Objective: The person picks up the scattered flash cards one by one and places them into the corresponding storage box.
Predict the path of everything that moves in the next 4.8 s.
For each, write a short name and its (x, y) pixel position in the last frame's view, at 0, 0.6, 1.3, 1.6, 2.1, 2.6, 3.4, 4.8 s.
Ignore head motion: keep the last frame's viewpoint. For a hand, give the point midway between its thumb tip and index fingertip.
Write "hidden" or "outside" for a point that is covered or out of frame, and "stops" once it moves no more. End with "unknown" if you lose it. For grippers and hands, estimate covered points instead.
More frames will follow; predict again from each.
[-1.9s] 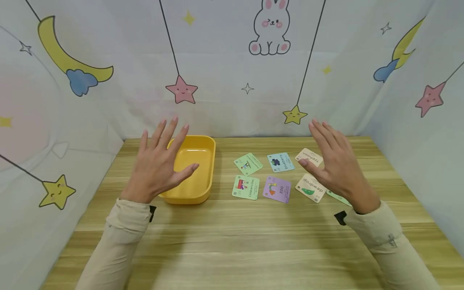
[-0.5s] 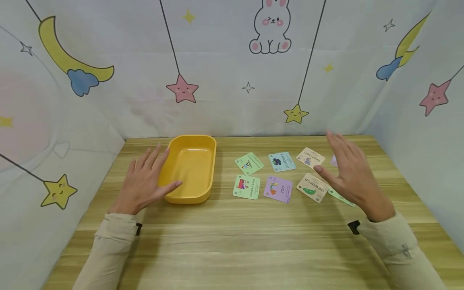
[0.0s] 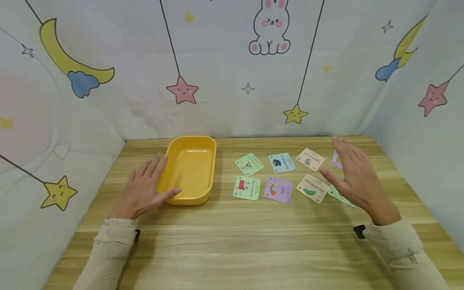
right hand: (320, 154) (327, 159) (337, 162) (340, 164) (340, 167) (340, 169) (336, 180) (340, 187)

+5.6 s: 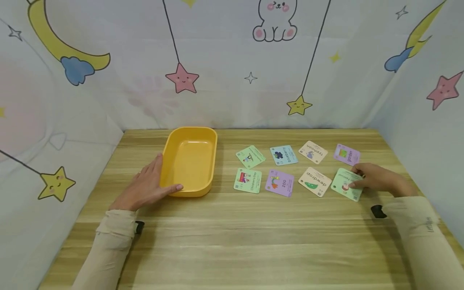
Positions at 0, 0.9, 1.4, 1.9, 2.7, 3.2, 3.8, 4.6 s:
green mangosteen flash card: (347, 184) (348, 180) (347, 176) (344, 166) (340, 158) (338, 154) (336, 151) (326, 146)
right hand: (343, 182) (342, 178) (343, 174) (339, 164) (335, 157) (334, 153) (331, 149) (321, 144)

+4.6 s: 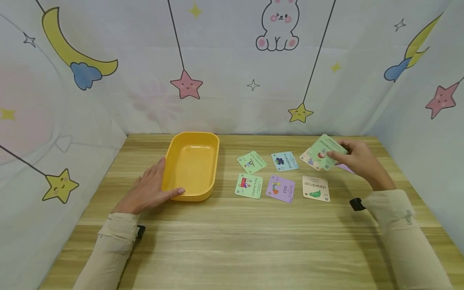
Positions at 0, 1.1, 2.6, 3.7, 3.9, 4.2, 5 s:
green mangosteen flash card: (326, 152) (319, 152) (309, 149) (302, 148) (301, 149) (298, 148) (291, 148)
right hand: (322, 150) (314, 149) (305, 148) (299, 148) (297, 148) (295, 148) (287, 149)

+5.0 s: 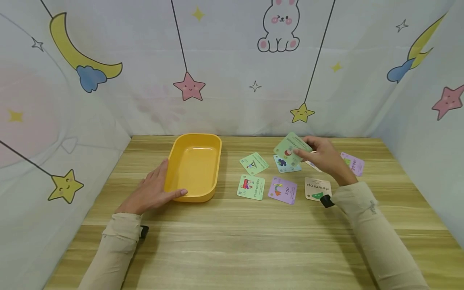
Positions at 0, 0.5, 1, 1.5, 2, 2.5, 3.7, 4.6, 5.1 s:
green mangosteen flash card: (293, 149) (285, 148) (277, 149) (272, 148) (264, 148) (255, 147) (238, 148) (229, 150) (222, 153)
right hand: (289, 149) (282, 150) (275, 150) (269, 149) (261, 148) (253, 148) (235, 149) (226, 151) (221, 153)

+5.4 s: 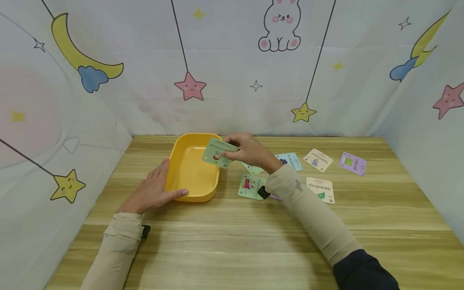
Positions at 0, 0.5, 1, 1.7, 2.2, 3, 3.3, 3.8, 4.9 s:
green mangosteen flash card: (220, 153) (216, 155) (211, 157) (207, 159) stops
right hand: (218, 153) (215, 154) (209, 156) (205, 158) stops

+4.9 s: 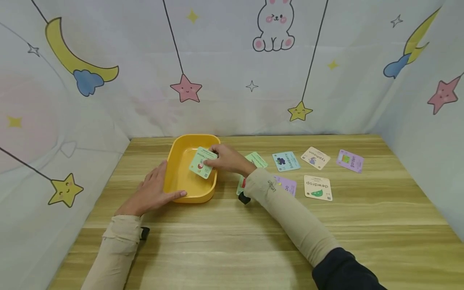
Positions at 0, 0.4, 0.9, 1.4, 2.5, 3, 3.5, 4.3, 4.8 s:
green mangosteen flash card: (203, 163) (204, 163) (198, 177) (192, 183) stops
right hand: (203, 162) (203, 162) (201, 162) (202, 162) (213, 164) (230, 161) (260, 152) (304, 141) (322, 140)

